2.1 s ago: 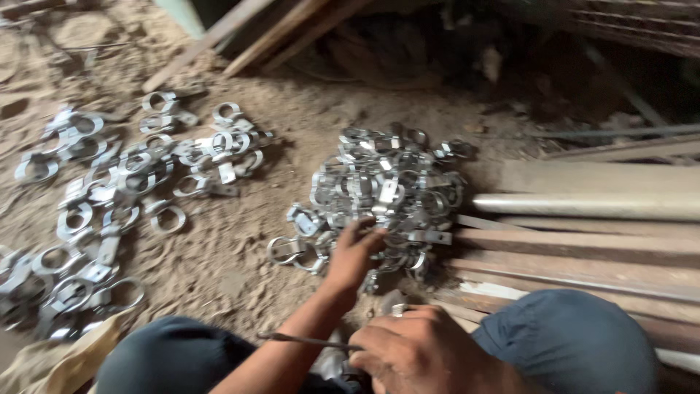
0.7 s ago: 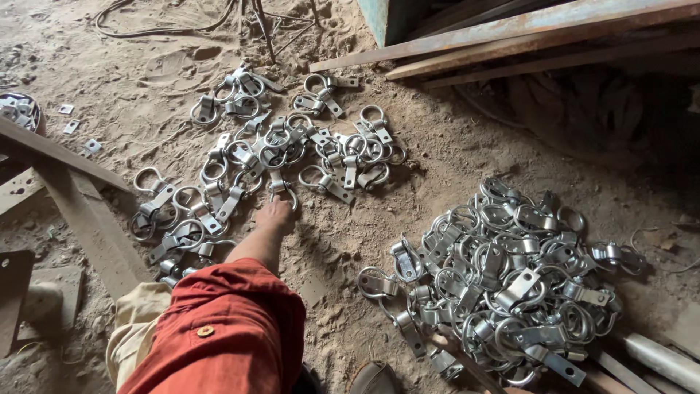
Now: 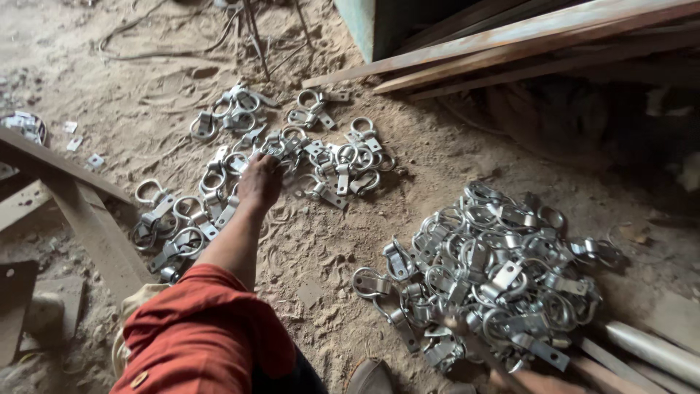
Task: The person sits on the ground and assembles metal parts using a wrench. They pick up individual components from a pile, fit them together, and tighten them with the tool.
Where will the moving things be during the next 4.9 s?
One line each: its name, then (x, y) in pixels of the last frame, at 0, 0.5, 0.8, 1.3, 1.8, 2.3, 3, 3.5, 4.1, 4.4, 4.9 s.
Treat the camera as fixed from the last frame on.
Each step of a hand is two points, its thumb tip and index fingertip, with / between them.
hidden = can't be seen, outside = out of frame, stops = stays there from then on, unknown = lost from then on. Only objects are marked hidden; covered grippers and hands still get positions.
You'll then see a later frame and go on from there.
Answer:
open-ended steel wrench: (483, 352) (603, 374) outside outside (591, 379) outside outside outside outside outside outside
steel shackle with bolted strap: (273, 162) (422, 195) (499, 359) (480, 356) (456, 356) outside outside outside outside outside outside
left hand: (285, 165)/(280, 168) (415, 165)/(403, 148) (481, 284)/(465, 260) (468, 313)/(459, 296) (418, 287)/(438, 283) outside outside (504, 372)/(544, 361) (430, 293)/(501, 322) (417, 296)/(499, 325) (429, 298)/(463, 303)
right hand: (508, 349)/(503, 338) (609, 365)/(579, 370) (542, 381)/outside (481, 389)/outside outside outside outside outside outside outside outside

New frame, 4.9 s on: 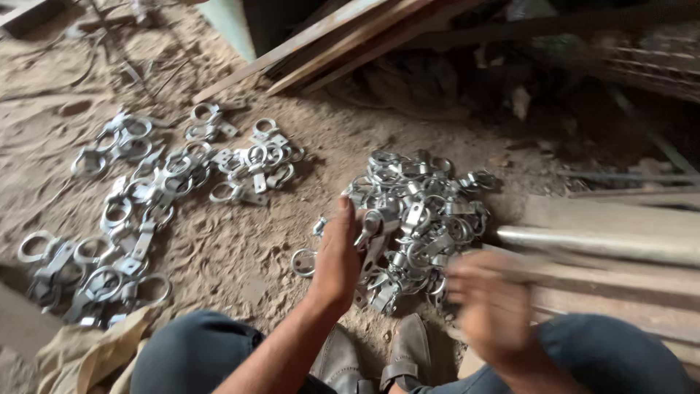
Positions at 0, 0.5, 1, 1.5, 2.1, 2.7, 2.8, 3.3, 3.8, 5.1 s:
open-ended steel wrench: (439, 245) (437, 234) (432, 238) (430, 234) (425, 265) (430, 264) (429, 265) (420, 262) (429, 247) (437, 229)
steel shackle with bolted strap: (370, 232) (409, 248) (400, 253) (392, 244) (386, 254) (400, 258) (397, 259) (400, 263) (391, 257) (360, 229)
left hand: (337, 200)/(368, 212) (400, 242)/(391, 181) (365, 224)/(362, 175) (335, 214)/(393, 193) (351, 203)/(406, 202) (392, 228)/(431, 223) (384, 221)/(427, 224) (389, 239)/(406, 233) (361, 211)/(399, 211) (360, 239)/(351, 237)
right hand: (455, 273)/(440, 271) (438, 253)/(421, 263) (429, 266)/(416, 266) (433, 262)/(424, 276) (405, 282)/(394, 274) (405, 283)/(401, 261) (405, 283)/(401, 260) (440, 261)/(407, 275) (423, 272)/(409, 266) (432, 253)/(417, 237)

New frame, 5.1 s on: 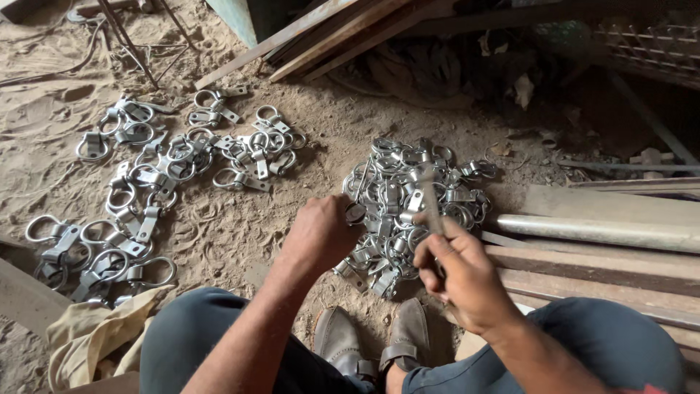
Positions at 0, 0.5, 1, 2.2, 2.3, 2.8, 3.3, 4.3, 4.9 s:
open-ended steel wrench: (433, 213) (411, 217) (413, 236) (418, 207) (418, 206) (418, 200) (413, 203) (538, 167) (543, 190)
steel shackle with bolted strap: (357, 214) (362, 199) (376, 201) (382, 196) (382, 194) (389, 187) (381, 191) (413, 211) (419, 231)
left hand: (357, 224)/(348, 223) (368, 216)/(354, 192) (383, 215)/(373, 212) (382, 215)/(379, 185) (383, 210)/(381, 180) (392, 209)/(391, 183) (381, 210)/(376, 180) (403, 232)/(402, 198) (419, 245)/(429, 244)
right hand: (429, 236)/(413, 221) (416, 235)/(416, 242) (449, 248)/(445, 250) (427, 230)/(437, 244) (428, 228)/(435, 242) (424, 228)/(433, 245) (421, 229)/(429, 239) (496, 200)/(478, 203) (483, 206)/(468, 205)

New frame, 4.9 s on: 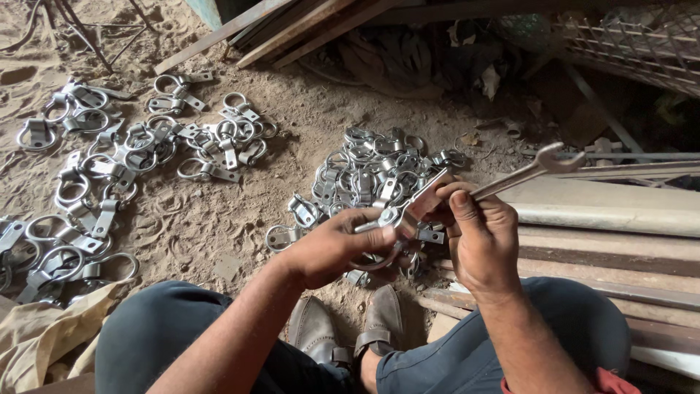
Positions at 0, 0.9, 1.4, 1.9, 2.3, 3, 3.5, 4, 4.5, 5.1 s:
open-ended steel wrench: (511, 180) hidden hidden (520, 170) (519, 169) (405, 202) (404, 209) (397, 216) (392, 222) (392, 222)
steel shackle with bolted strap: (394, 222) (362, 196) (377, 186) (389, 195) (353, 193) (355, 200) (355, 197) (358, 187) stops
left hand: (394, 236)/(404, 235) (370, 206)/(359, 186) (375, 202)/(366, 175) (393, 211)/(392, 187) (320, 164)/(365, 163) (344, 175)/(367, 182) (363, 189)/(370, 187) (378, 202)/(373, 177) (377, 198)/(362, 170) (373, 199)/(358, 170)
right hand: (455, 196)/(441, 195) (469, 224)/(454, 224) (442, 233)/(437, 243) (492, 197)/(467, 194) (495, 203)/(472, 216) (423, 223)/(410, 205) (409, 228)/(402, 204) (404, 232)/(387, 235) (398, 237)/(379, 242) (400, 240)/(373, 237)

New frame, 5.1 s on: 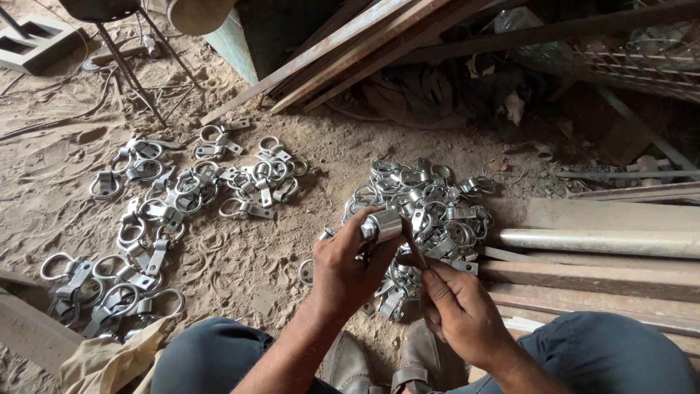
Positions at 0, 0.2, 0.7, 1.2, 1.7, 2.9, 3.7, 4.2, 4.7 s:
open-ended steel wrench: (419, 257) (417, 257) (442, 262) (469, 256) (464, 229) (448, 253) (436, 260) stops
steel shackle with bolted strap: (383, 231) (382, 231) (378, 237) (389, 249) (422, 294) (386, 243) (392, 266) (398, 265) (399, 264)
left hand: (397, 237)/(381, 209) (394, 238)/(379, 210) (336, 203)/(386, 199) (364, 222)/(397, 248) (426, 281)/(439, 309) (384, 223)/(393, 211) (382, 229)/(408, 246) (391, 230)/(404, 220) (395, 230)/(405, 221)
right hand: (428, 276)/(401, 273) (426, 276)/(400, 274) (407, 287)/(418, 258) (434, 265)/(444, 246) (459, 237)/(439, 236) (431, 271)/(425, 272) (433, 267)/(428, 256) (426, 267)/(417, 265) (428, 266)/(419, 272)

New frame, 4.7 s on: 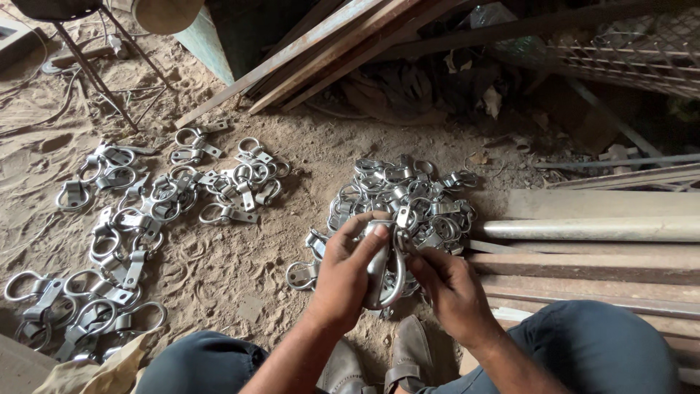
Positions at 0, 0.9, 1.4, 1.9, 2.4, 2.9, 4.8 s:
open-ended steel wrench: (417, 254) (456, 248) (439, 255) (434, 245) (439, 256) (440, 243) hidden
steel shackle with bolted strap: (384, 262) (390, 245) (379, 242) (382, 237) (373, 239) (389, 238) (397, 226)
left hand: (379, 227)/(389, 217) (385, 250)/(382, 205) (364, 220)/(382, 239) (376, 228)/(388, 233) (359, 219)/(385, 225) (380, 244)/(394, 224) (142, 270)/(131, 260)
right hand: (412, 262)/(404, 269) (426, 274)/(418, 245) (412, 273)/(401, 267) (417, 262)/(407, 259) (418, 263)/(419, 256) (435, 253)/(435, 212) unknown

